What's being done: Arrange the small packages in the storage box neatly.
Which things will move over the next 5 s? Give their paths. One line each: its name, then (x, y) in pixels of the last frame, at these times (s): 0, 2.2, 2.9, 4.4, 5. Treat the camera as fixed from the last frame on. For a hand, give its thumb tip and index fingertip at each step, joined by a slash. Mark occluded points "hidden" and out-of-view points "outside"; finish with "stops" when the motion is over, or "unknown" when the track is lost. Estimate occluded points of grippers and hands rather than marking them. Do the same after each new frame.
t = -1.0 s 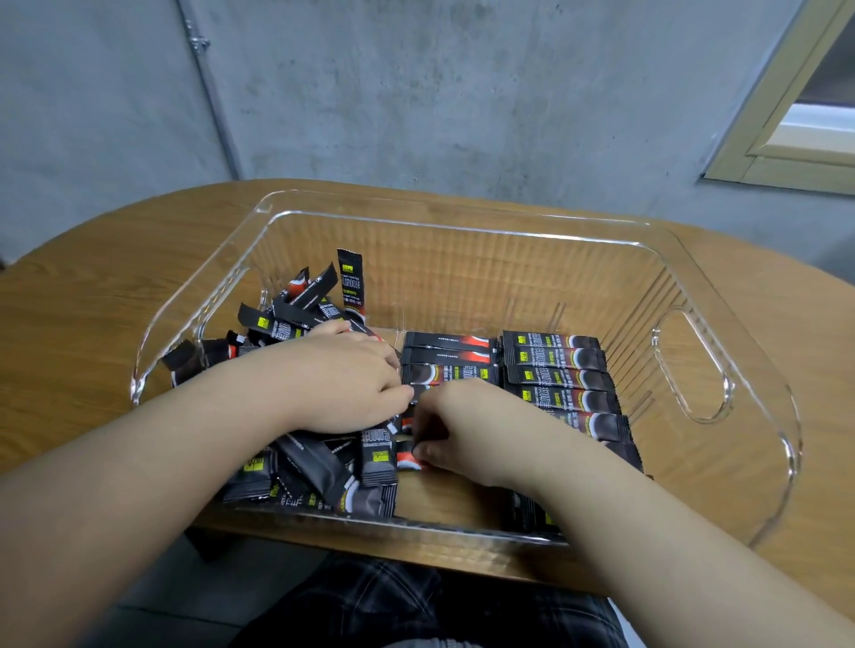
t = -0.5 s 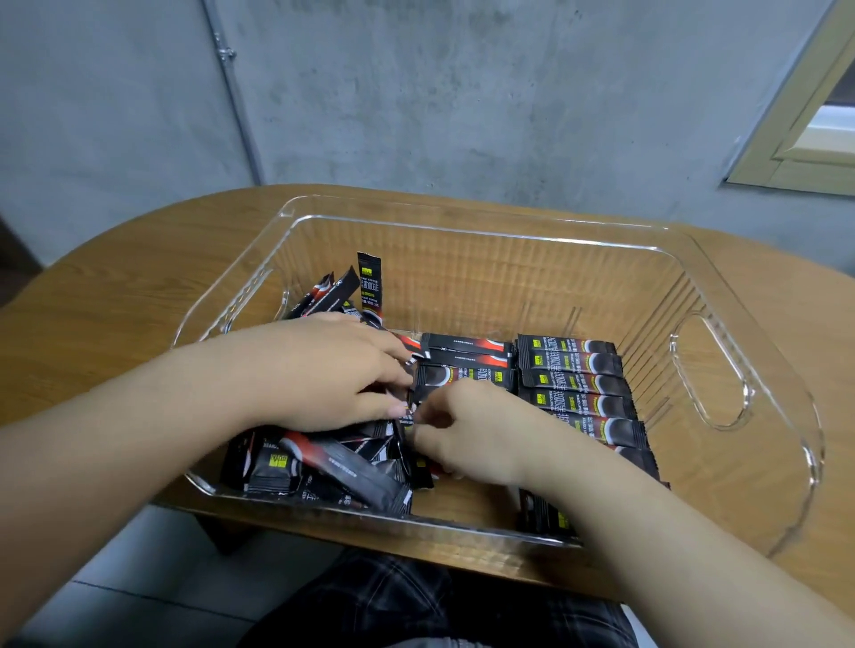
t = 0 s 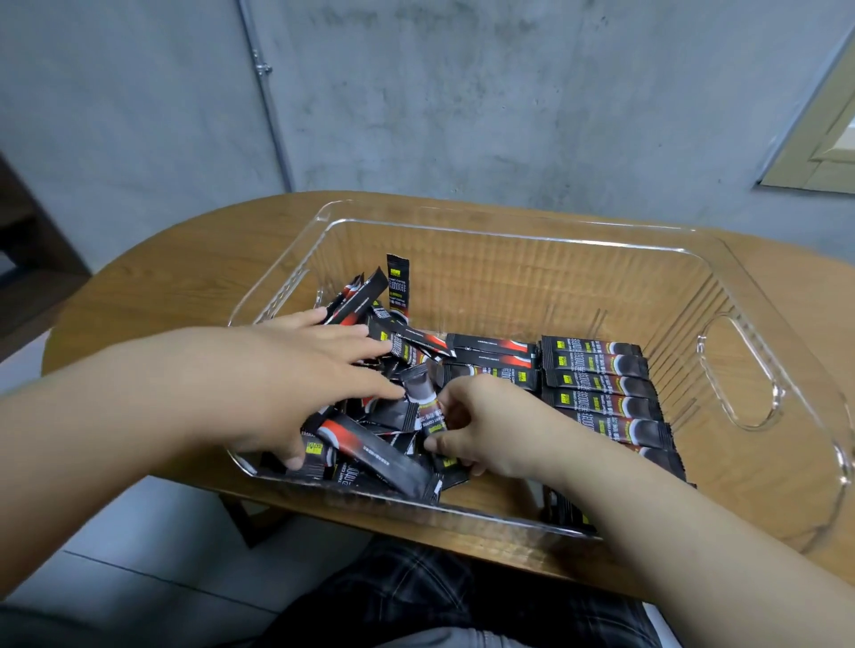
pile of black coffee sachets: (358, 408) (362, 365) (357, 365) (351, 361) (342, 357)
black sachet with coffee cup print: (427, 408) (497, 343) (513, 338) (484, 396) (485, 393)
left hand: (309, 465)/(410, 385) (440, 506)/(447, 503) (411, 513)/(408, 456) (415, 460)/(399, 461) (394, 435)/(400, 408)
right hand: (419, 440)/(442, 423) (491, 347)/(489, 343) (506, 343)/(504, 341) (478, 404)/(472, 381) (480, 405)/(485, 397)

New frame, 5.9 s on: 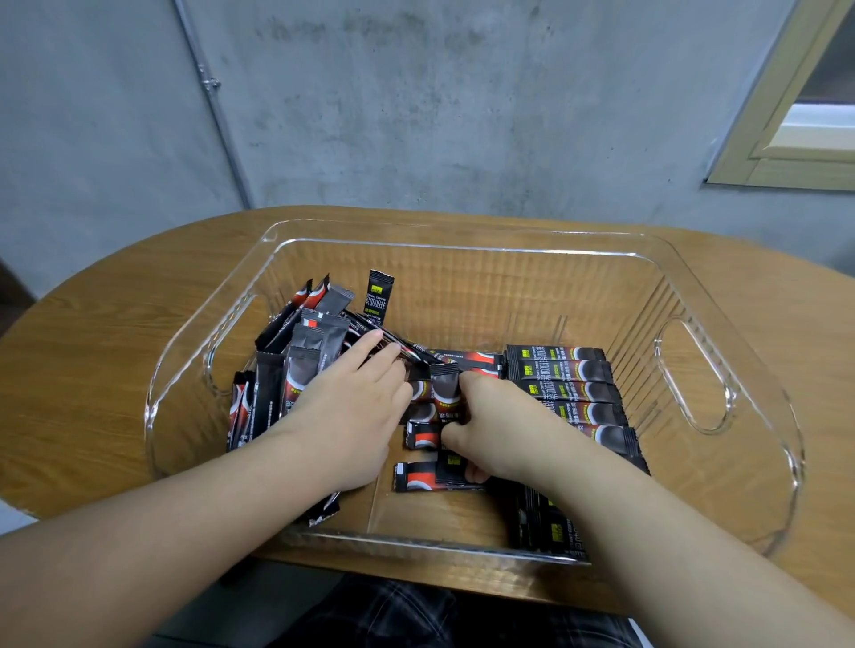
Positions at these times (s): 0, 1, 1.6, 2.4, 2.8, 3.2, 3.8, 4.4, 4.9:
pile of black coffee sachets: (297, 381) (285, 375) (283, 370) (276, 368) stops
black sachet with coffee cup print: (449, 414) (470, 371) (436, 338) (464, 378) (442, 406) (449, 337) (424, 309) (460, 408) (447, 431)
black sachet with yellow logo: hidden hidden hidden hidden hidden hidden hidden (428, 428) (426, 520)
left hand: (400, 421)/(414, 365) (383, 410)/(395, 360) (389, 410)/(401, 359) (404, 415)/(397, 357) (405, 415)/(403, 357) (401, 412)/(398, 359) (396, 415)/(398, 361) stops
right hand: (447, 420)/(454, 415) (461, 370)/(471, 384) (438, 363)/(444, 356) (440, 409)/(457, 392) (433, 438)/(462, 411) (425, 370)/(452, 371) (406, 325)/(430, 339) (439, 443)/(473, 453) (435, 480)/(454, 467)

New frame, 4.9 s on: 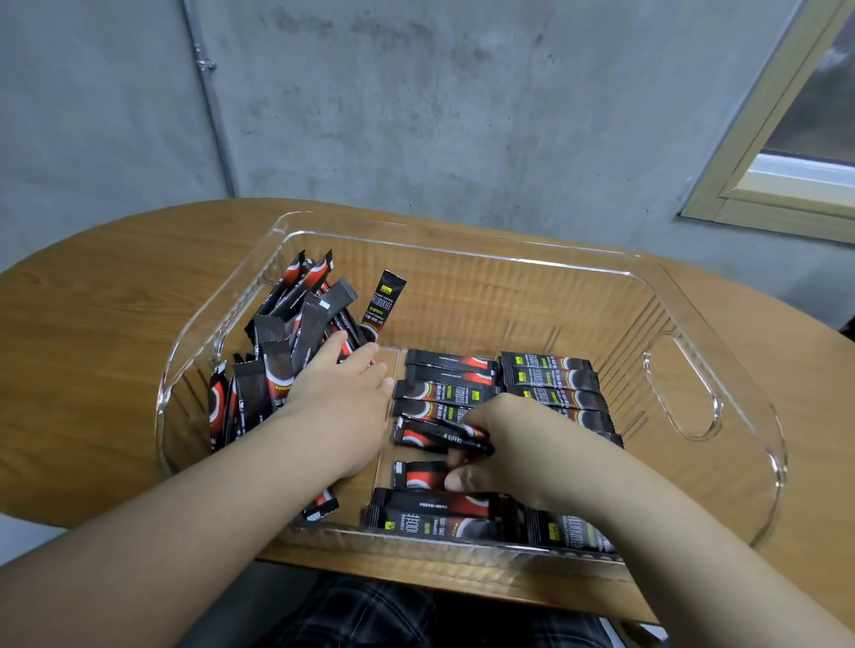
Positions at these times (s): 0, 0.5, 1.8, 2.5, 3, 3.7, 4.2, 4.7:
black sachet with coffee cup print: (452, 434) (436, 435) (443, 409) (455, 395) (475, 375) (470, 383) (459, 444) (435, 472)
black sachet with red end: (438, 477) (436, 462) stops
left hand: (388, 413)/(398, 361) (387, 413)/(398, 361) (386, 405)/(402, 361) (386, 404)/(393, 389) stops
right hand: (439, 483)/(457, 471) (432, 465)/(452, 457) (455, 438)/(466, 441) (487, 403)/(478, 417) (508, 384)/(474, 370) (484, 384)/(460, 375) (447, 457)/(432, 468) (440, 497)/(451, 474)

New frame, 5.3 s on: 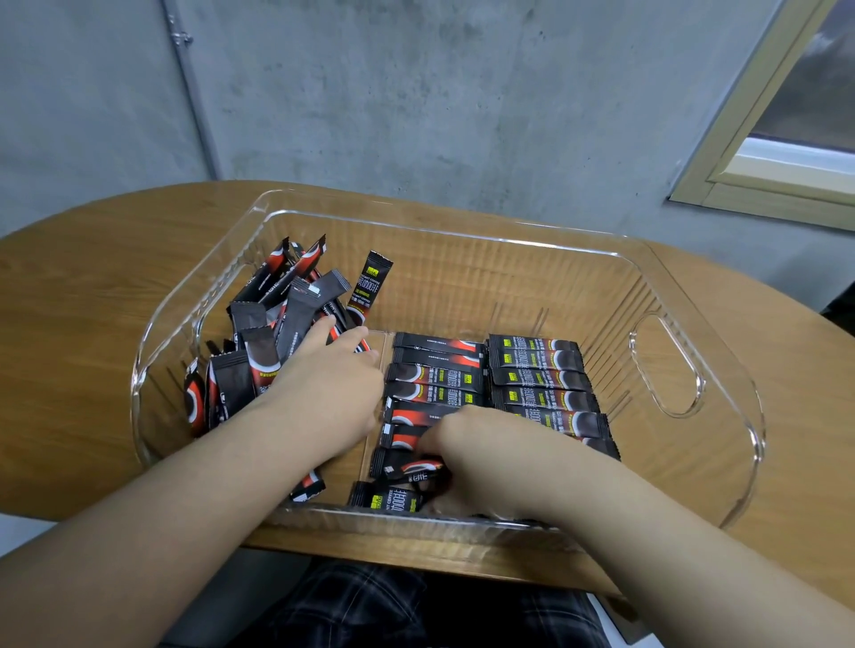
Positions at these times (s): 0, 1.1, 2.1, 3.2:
black sachet with coffee cup print: (419, 469) (444, 446) (439, 410) (433, 325)
black sachet with yellow logo: (405, 500) (430, 494) stops
right hand: (422, 505)/(437, 482) (437, 479)/(444, 466) (446, 425)/(464, 421) (413, 341)/(450, 341)

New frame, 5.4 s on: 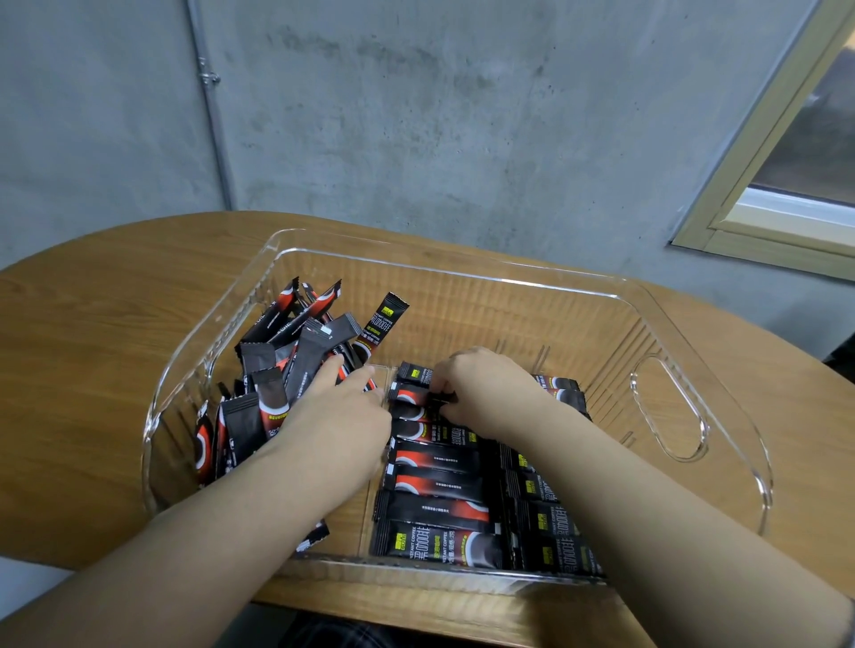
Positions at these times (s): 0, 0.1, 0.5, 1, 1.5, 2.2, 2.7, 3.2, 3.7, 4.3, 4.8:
black sachet with yellow logo: (381, 325) (381, 325) (380, 325) (374, 330) (395, 325) (438, 414) (437, 413) (441, 412) (437, 411) stops
right hand: (447, 400)/(437, 384) (447, 398)/(434, 384) (415, 351)/(394, 310) (426, 337)/(411, 320) (432, 329)/(437, 326) (454, 405)/(474, 402) (461, 418)/(460, 408) (469, 412)/(458, 395) (463, 412)/(460, 400) (412, 375)/(404, 332) (319, 351)/(295, 295)

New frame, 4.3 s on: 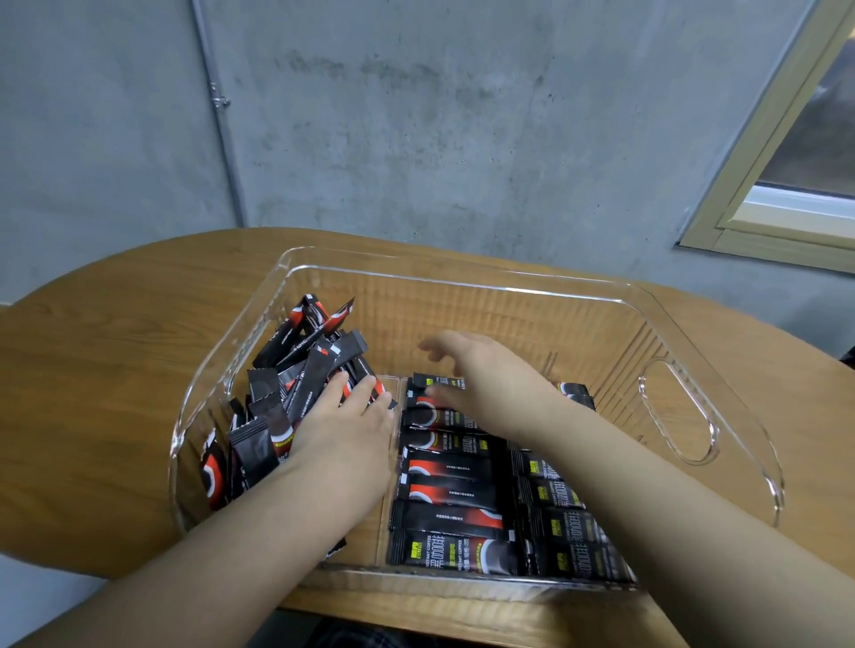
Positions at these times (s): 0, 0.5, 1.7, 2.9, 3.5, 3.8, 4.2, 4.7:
small bunch of black and red sachets: (323, 327) (321, 339) (430, 384) (456, 457) (443, 470) (451, 462) (449, 459) (444, 459)
right hand: (424, 384)/(414, 342) (333, 363)/(309, 309) (442, 400)/(475, 408) (459, 434)/(463, 442) (446, 488)/(439, 448) (493, 459)/(509, 447) (478, 436)/(488, 442) (458, 457)/(450, 448)

